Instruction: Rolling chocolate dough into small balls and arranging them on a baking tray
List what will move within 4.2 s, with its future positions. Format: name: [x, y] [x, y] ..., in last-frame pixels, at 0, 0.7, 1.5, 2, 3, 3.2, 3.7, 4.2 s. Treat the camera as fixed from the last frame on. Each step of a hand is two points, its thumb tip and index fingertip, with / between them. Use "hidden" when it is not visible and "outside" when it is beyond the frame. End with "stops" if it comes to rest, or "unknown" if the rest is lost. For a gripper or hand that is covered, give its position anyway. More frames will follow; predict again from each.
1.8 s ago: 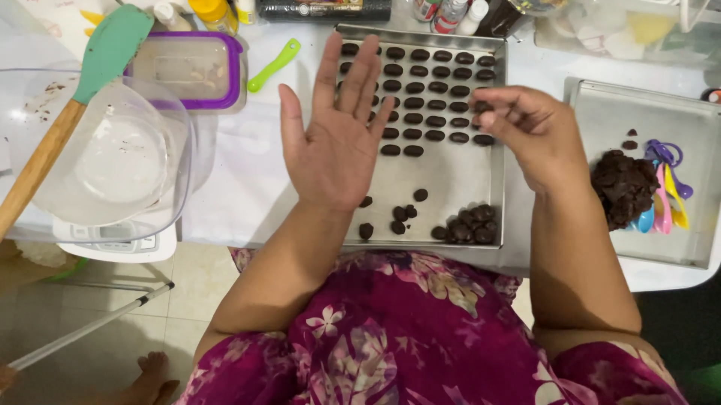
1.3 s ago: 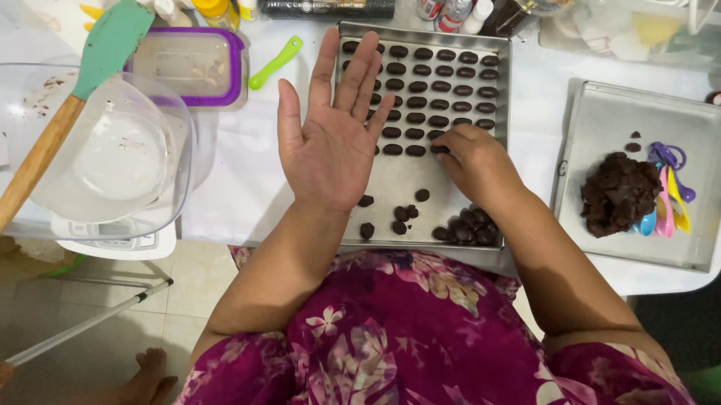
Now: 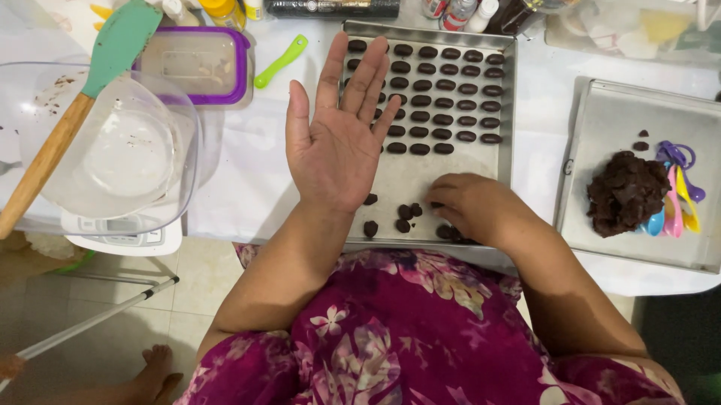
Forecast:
chocolate dough piece: [416, 209] [422, 209] [442, 181] [390, 166] hidden hidden hidden hidden
chocolate dough piece: [404, 211] [406, 209] [419, 170] hidden hidden hidden hidden hidden
left hand: [294, 87]/[342, 39] [319, 83]/[362, 46] [357, 94]/[403, 67] [351, 92]/[415, 62] [312, 80]/[383, 32] [381, 93]/[455, 71] [327, 87]/[400, 43] [371, 99]/[444, 75]
right hand: [437, 210]/[425, 199] [426, 215]/[417, 207] [446, 187]/[446, 168] [413, 186]/[401, 146] [408, 201]/[390, 159] [398, 179]/[387, 156] [408, 233]/[395, 185] [401, 194]/[404, 148]

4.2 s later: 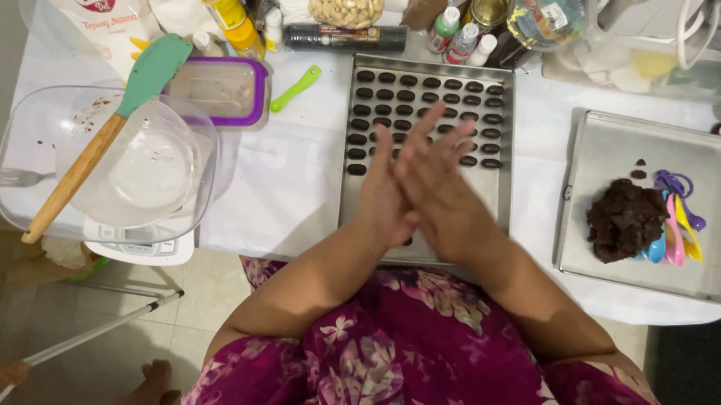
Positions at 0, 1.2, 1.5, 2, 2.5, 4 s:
left hand: [376, 125]/[444, 105] [363, 122]/[431, 98] [343, 120]/[412, 84] [348, 122]/[421, 95] [343, 118]/[414, 85] [356, 122]/[425, 93]
right hand: [402, 213]/[405, 169] [387, 257]/[371, 217] [394, 263]/[371, 220] [407, 208]/[401, 164] [391, 259]/[375, 217] [403, 227]/[399, 186]

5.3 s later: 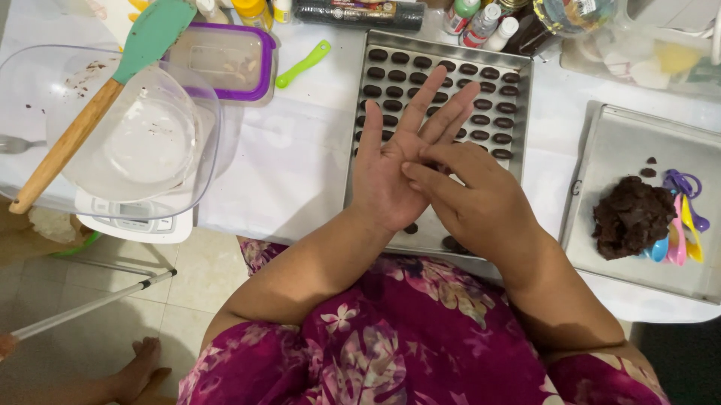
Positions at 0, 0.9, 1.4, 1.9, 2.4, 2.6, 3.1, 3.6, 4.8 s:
chocolate dough piece: hidden hidden [492, 157] [478, 163] [477, 163] [477, 162] [476, 162] hidden [482, 162]
chocolate dough piece: hidden hidden [430, 178] [430, 178] [430, 178] [430, 178] [430, 178] [433, 176] [388, 173]
left hand: [370, 103]/[441, 72] [380, 107]/[437, 78] [332, 93]/[384, 56] [328, 92]/[379, 56] [299, 85]/[347, 38] [299, 86]/[347, 40] [307, 84]/[358, 41] [322, 86]/[373, 49] [336, 92]/[408, 48]
right hand: [423, 177]/[409, 169] [426, 180]/[412, 166] [487, 166]/[485, 151] [476, 171]/[473, 157] [457, 168]/[452, 155] [459, 168]/[452, 156] [483, 170]/[478, 161] [439, 182]/[428, 175] [409, 233]/[391, 191]

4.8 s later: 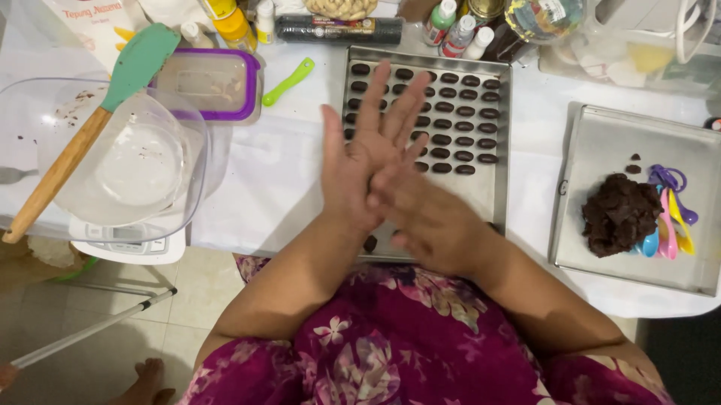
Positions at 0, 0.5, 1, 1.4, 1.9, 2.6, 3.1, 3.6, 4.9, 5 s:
chocolate dough piece: [372, 185] hidden hidden hidden hidden hidden hidden hidden [472, 152] [503, 143]
left hand: [317, 109]/[385, 63] [365, 118]/[432, 88] [305, 103]/[373, 54] [336, 110]/[404, 71] [349, 113]/[421, 82] [331, 106]/[403, 69] [352, 105]/[437, 85] [352, 107]/[429, 83] [327, 115]/[378, 77] [323, 112]/[371, 72]
right hand: [397, 242]/[375, 202] [387, 182]/[394, 162] [399, 243]/[382, 195] [382, 257]/[358, 215] [406, 210]/[397, 159] [405, 210]/[398, 159] [406, 227]/[395, 219] [393, 246]/[380, 206] [469, 159]/[464, 138] [496, 148]/[496, 132]

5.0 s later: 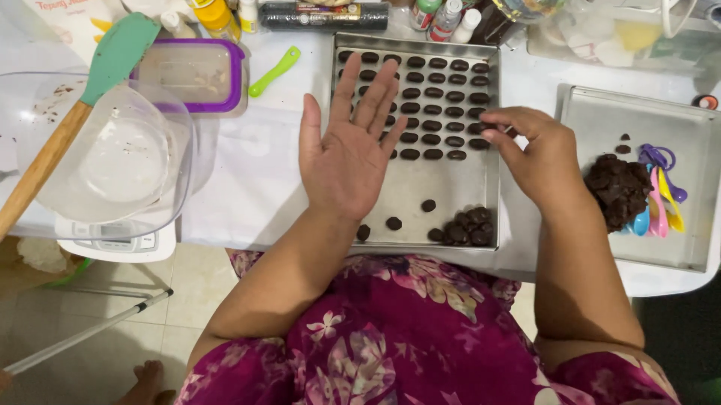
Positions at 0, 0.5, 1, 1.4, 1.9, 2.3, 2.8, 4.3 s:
oval chocolate dough piece: [433, 154] [433, 154] [433, 154] [433, 154] [431, 153] [429, 152] [421, 142] [421, 142]
chocolate dough piece: [456, 155] [456, 155] [456, 155] [454, 154] [451, 150] [448, 147] [444, 142] [444, 142]
chocolate dough piece: [491, 127] [476, 155] [475, 154] hidden hidden hidden [466, 141] [466, 141]
square metal baking tray: [413, 142] [413, 142] [413, 142] [413, 142] [413, 142] [413, 142] [413, 142] [393, 140]
left hand: [307, 99]/[355, 59] [306, 96]/[352, 57] [295, 94]/[339, 55] [285, 95]/[327, 53] [280, 89]/[317, 50] [272, 89]/[307, 51] [295, 84]/[304, 63] [299, 105]/[297, 96]
right hand: [485, 133]/[484, 117] [475, 160]/[476, 151] [472, 157]/[474, 147] [457, 158]/[456, 153] [440, 155]/[434, 149] [436, 158]/[431, 148] [502, 141]/[516, 110] [478, 141]/[479, 129]

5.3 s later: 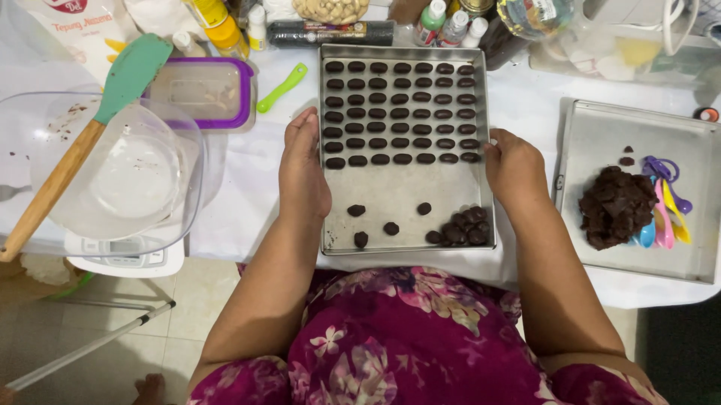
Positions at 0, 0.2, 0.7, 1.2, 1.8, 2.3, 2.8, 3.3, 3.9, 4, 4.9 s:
round chocolate dough piece: [424, 208] [424, 208] [424, 208] [424, 208] [424, 208] [435, 209] [423, 193] [421, 191] [418, 222] stops
left hand: [309, 121]/[311, 113] [316, 119]/[320, 113] [326, 121]/[333, 116] [327, 119]/[335, 115] [333, 123]/[341, 107] [325, 128]/[359, 106] [326, 130]/[353, 105] [322, 127]/[349, 103] [324, 131]/[348, 106] stops
right hand: [492, 146]/[492, 135] [495, 145]/[496, 132] [502, 145]/[502, 132] [500, 144]/[501, 132] [461, 175]/[447, 168] [435, 213]/[428, 203] [422, 191]/[416, 180] [415, 196]/[410, 185] [438, 211]/[429, 206] [468, 195]/[459, 190] [481, 227]/[469, 217]

